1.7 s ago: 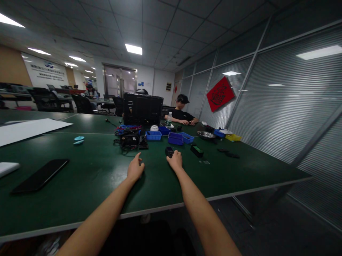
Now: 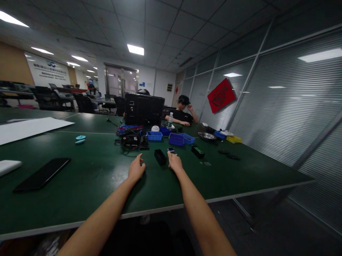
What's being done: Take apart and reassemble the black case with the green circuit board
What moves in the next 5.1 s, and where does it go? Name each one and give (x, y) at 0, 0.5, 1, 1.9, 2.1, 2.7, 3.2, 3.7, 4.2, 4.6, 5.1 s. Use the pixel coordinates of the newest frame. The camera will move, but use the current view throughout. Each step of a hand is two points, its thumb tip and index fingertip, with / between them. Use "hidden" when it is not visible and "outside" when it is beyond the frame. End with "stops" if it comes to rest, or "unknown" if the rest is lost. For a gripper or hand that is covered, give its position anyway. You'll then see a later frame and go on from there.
black plastic case: (160, 157) (160, 157) (160, 157) (160, 157) (160, 157) (160, 157) (160, 157) (152, 162) (156, 164) stops
green circuit board: (172, 151) (172, 152) (179, 152) (183, 151) (182, 151) (182, 152) (171, 152) (162, 151) (156, 155) (155, 159) (155, 161)
left hand: (143, 164)/(142, 154) (143, 164)/(142, 155) (143, 164)/(142, 155) (143, 164)/(142, 155) (143, 164)/(142, 155) (143, 164)/(143, 155) (144, 164)/(143, 155) (149, 166)/(143, 151) stops
right hand: (168, 152)/(168, 158) (171, 157)/(175, 153) (178, 154)/(181, 153) (181, 154)/(187, 154) (181, 155)/(185, 154) (181, 154)/(184, 152) (173, 155)/(176, 151) (165, 155)/(165, 148) (161, 158)/(160, 151) (160, 163)/(158, 156) (158, 166)/(157, 156)

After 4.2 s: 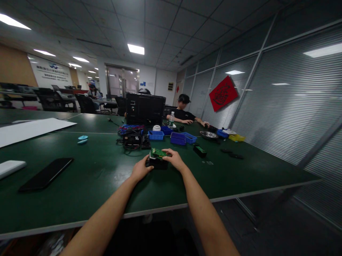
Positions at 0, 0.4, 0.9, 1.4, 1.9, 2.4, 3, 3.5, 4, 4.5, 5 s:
black plastic case: (158, 164) (159, 165) (158, 164) (182, 154) (185, 154) (181, 152) (173, 152) (162, 158) (146, 157) (114, 154) (84, 155)
green circuit board: (158, 154) (157, 159) (157, 161) (183, 152) (186, 151) (178, 153) hidden hidden hidden hidden hidden
left hand: (152, 167)/(150, 154) (152, 167)/(148, 153) (152, 167)/(148, 153) (151, 166)/(147, 153) (151, 166)/(147, 153) (151, 166)/(147, 154) (150, 166)/(148, 154) (152, 164)/(147, 154) (148, 163)/(142, 153) (117, 159)/(111, 153) (90, 157)/(82, 158)
right hand: (164, 158)/(162, 151) (163, 163)/(160, 156) (160, 165)/(159, 155) (182, 155)/(187, 152) (188, 153)/(190, 153) (180, 156)/(185, 153) (172, 152)/(176, 151) (164, 156)/(164, 152) (159, 158)/(158, 158) (162, 157)/(161, 157) (162, 157)/(161, 157)

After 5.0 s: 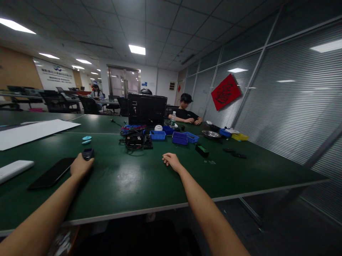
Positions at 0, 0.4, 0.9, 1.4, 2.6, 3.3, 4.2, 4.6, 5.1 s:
black plastic case: (88, 154) (128, 154) (159, 156) (183, 151) (174, 153) (169, 154) (168, 158) stops
left hand: (93, 157)/(86, 157) (130, 158)/(124, 153) (151, 163)/(148, 152) (148, 162)/(145, 152) (148, 162)/(146, 153) stops
right hand: (164, 157)/(163, 157) (164, 157)/(163, 157) (156, 161)/(162, 150) (182, 154)/(186, 152) (179, 151)/(174, 154) (167, 156)/(172, 153) (185, 150)/(187, 152) (184, 152)/(185, 153) (183, 155)/(187, 154)

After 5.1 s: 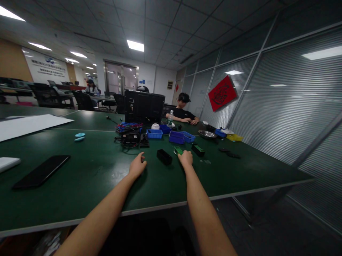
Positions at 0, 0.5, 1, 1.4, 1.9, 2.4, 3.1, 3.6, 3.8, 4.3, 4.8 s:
black plastic case: (164, 157) (164, 157) (163, 157) (161, 157) (161, 156) (181, 153) (176, 152) (172, 152) (169, 151) (169, 154) (146, 155)
green circuit board: (178, 151) (165, 147) (165, 151) (163, 152) (162, 154) (183, 150) (173, 152) hidden hidden hidden hidden
left hand: (144, 162)/(143, 153) (145, 162)/(144, 153) (145, 162)/(144, 153) (145, 162)/(144, 153) (145, 162)/(144, 153) (145, 162)/(144, 153) (145, 162)/(144, 153) (145, 162)/(145, 153) (145, 162)/(145, 153) (145, 162)/(144, 153) (152, 161)/(145, 151)
right hand: (179, 155)/(183, 153) (167, 150)/(169, 147) (166, 153)/(168, 150) (163, 155)/(167, 152) (162, 158)/(166, 154) (183, 152)/(188, 154) (175, 155)/(181, 151) (173, 157)/(176, 150) (164, 158)/(170, 151) (171, 153)/(172, 149) (152, 160)/(148, 158)

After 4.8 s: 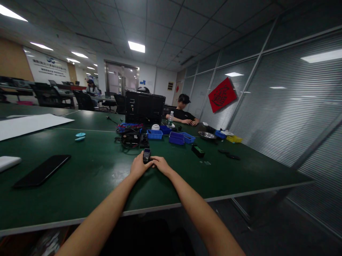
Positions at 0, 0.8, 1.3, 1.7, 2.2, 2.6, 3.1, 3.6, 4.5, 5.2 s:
black plastic case: (146, 156) (132, 152) (95, 152) (80, 151) (105, 152) (130, 151) (149, 153) (152, 152) (178, 150) (180, 151)
left hand: (152, 161)/(145, 152) (133, 158)/(128, 153) (99, 155)/(91, 155) (85, 157)/(76, 156) (108, 157)/(102, 153) (131, 157)/(127, 154) (149, 160)/(146, 152) (144, 159)/(143, 150) (143, 158)/(146, 153) (144, 159)/(147, 155)
right hand: (152, 161)/(148, 158) (164, 157)/(161, 157) (165, 155)/(162, 156) (165, 155)/(161, 156) (164, 155)/(161, 156) (164, 155)/(161, 155) (165, 155)/(162, 155) (148, 158)/(150, 149) (178, 154)/(182, 148) (178, 152)/(185, 149)

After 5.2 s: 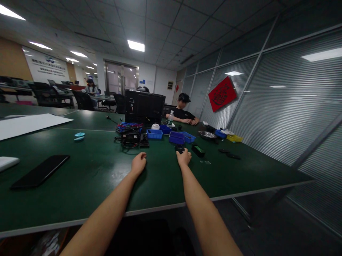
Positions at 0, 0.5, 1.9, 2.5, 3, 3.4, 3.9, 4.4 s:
black plastic case: (180, 150) (179, 149) (162, 154) stops
right hand: (178, 151)/(185, 148) (178, 154)/(183, 150) (172, 149)/(173, 147) (166, 151)/(166, 152) (177, 152)/(179, 151) (179, 154)/(183, 151) (181, 149)/(182, 151) (159, 159)/(162, 148)

